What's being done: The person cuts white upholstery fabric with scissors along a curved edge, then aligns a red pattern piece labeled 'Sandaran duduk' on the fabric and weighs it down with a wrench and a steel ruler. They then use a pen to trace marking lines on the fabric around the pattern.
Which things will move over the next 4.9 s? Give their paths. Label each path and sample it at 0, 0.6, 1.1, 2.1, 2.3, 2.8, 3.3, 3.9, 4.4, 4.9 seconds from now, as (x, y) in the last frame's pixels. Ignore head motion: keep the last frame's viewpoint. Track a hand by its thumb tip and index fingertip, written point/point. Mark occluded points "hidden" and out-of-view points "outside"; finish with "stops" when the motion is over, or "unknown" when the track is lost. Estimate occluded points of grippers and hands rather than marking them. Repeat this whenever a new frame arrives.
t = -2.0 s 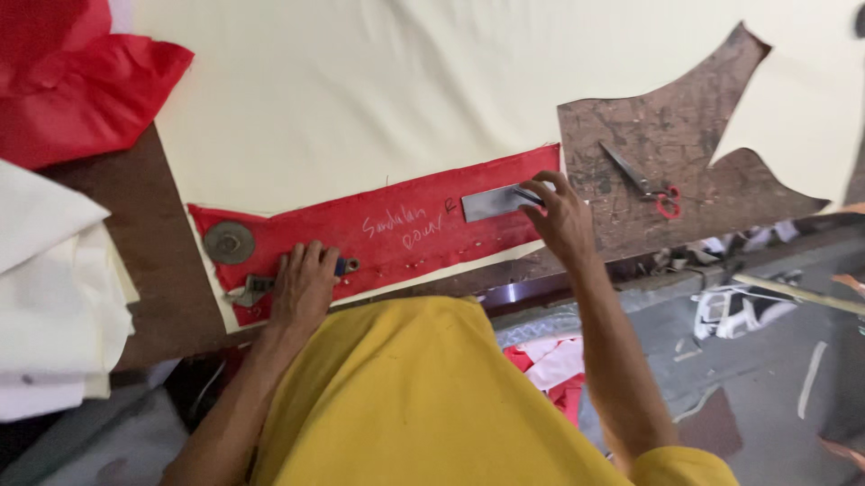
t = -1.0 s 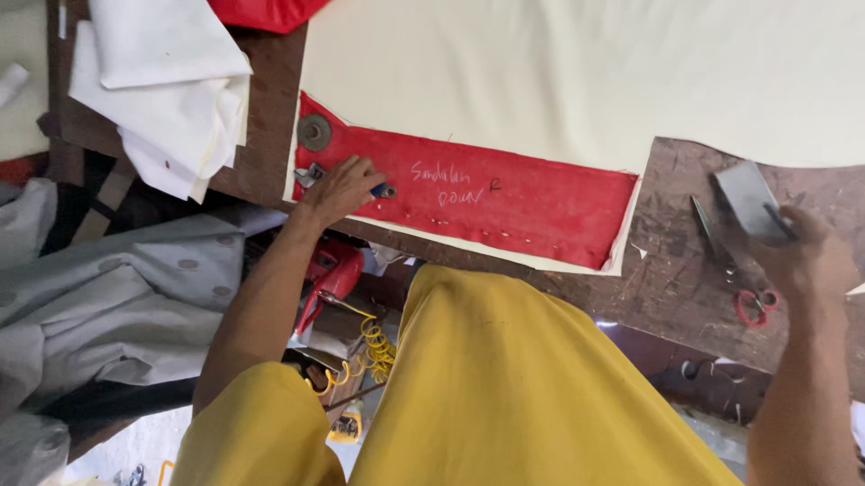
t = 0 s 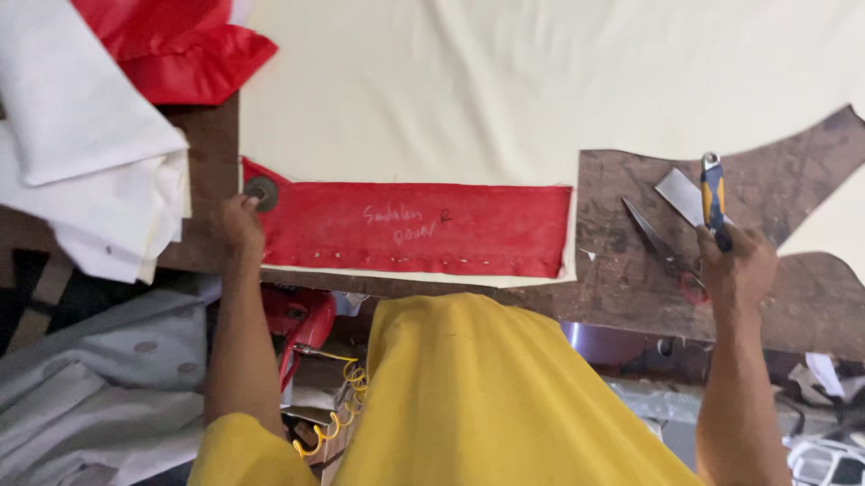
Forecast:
round metal weight: (259, 193) (419, 172) (510, 189) (688, 220) stops
black pen: hidden (746, 243) (806, 340) (535, 262) (532, 268) (515, 291) (538, 308) (554, 318) (511, 291) (511, 269)
left hand: (257, 190)/(245, 189) (429, 183)/(425, 175) (718, 208)/(715, 195) (357, 249)/(339, 219) (369, 253)/(356, 220) (385, 259)/(381, 223) (362, 257)/(354, 222) (357, 254)/(349, 221) (377, 266)/(370, 229) (379, 251)/(367, 209)
right hand: (699, 232)/(715, 232) (741, 239)/(744, 226) (784, 316)/(770, 300) (523, 254)/(528, 235) (520, 257)/(526, 239) (510, 274)/(514, 255) (535, 284)/(550, 270) (552, 293)/(568, 281) (502, 279)/(512, 260) (501, 262)/(513, 238)

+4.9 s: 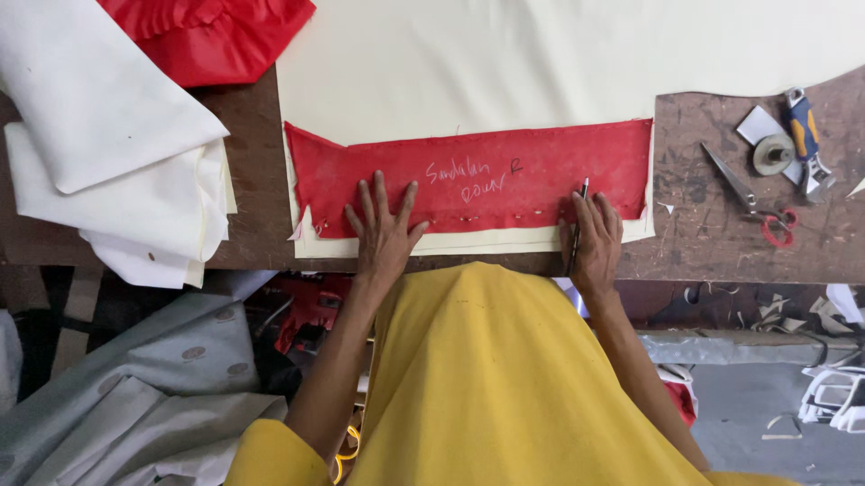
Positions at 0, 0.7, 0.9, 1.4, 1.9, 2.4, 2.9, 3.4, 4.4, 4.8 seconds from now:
black pen: (577, 228) (521, 250) (486, 265) (469, 280) (476, 283) (477, 283) (488, 286) (485, 283) (493, 285) (493, 283)
red labeled pattern piece: (469, 180) (473, 139) stops
left hand: (427, 225)/(412, 181) (423, 217)/(417, 204) (405, 236)/(406, 222) (404, 245)/(408, 225) stops
right hand: (564, 222)/(579, 194) (477, 240)/(482, 234) (448, 253)/(458, 249) (438, 259)/(446, 257) (443, 263)/(450, 262) (446, 263)/(453, 263) (454, 262)/(462, 264) (455, 261)/(463, 262) stops

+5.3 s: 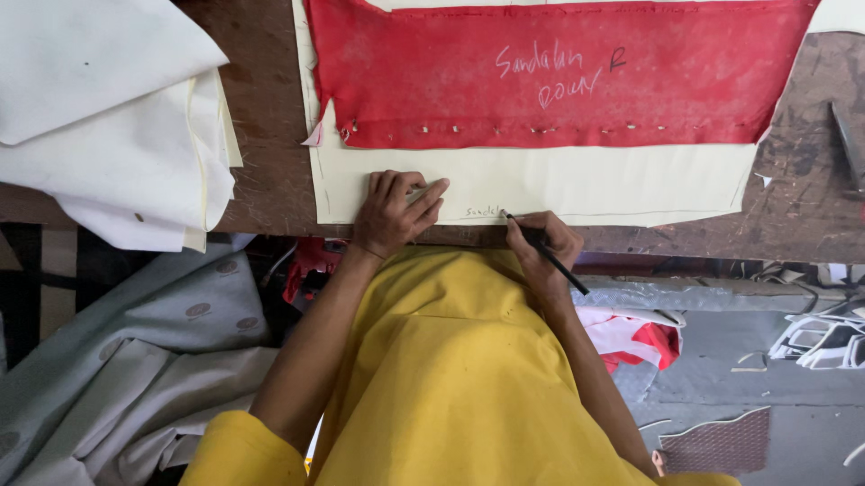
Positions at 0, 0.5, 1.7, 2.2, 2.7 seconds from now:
black pen: (546, 252) (548, 252) (586, 222) (577, 227) (569, 228)
left hand: (437, 202)/(445, 180) (438, 203)/(446, 181) (476, 199)/(484, 182) (500, 209)/(522, 186) (499, 211)/(523, 186)
right hand: (511, 222)/(518, 224) (513, 220)/(521, 224) (542, 198)/(551, 196) (534, 207)/(542, 202) (526, 209)/(534, 204)

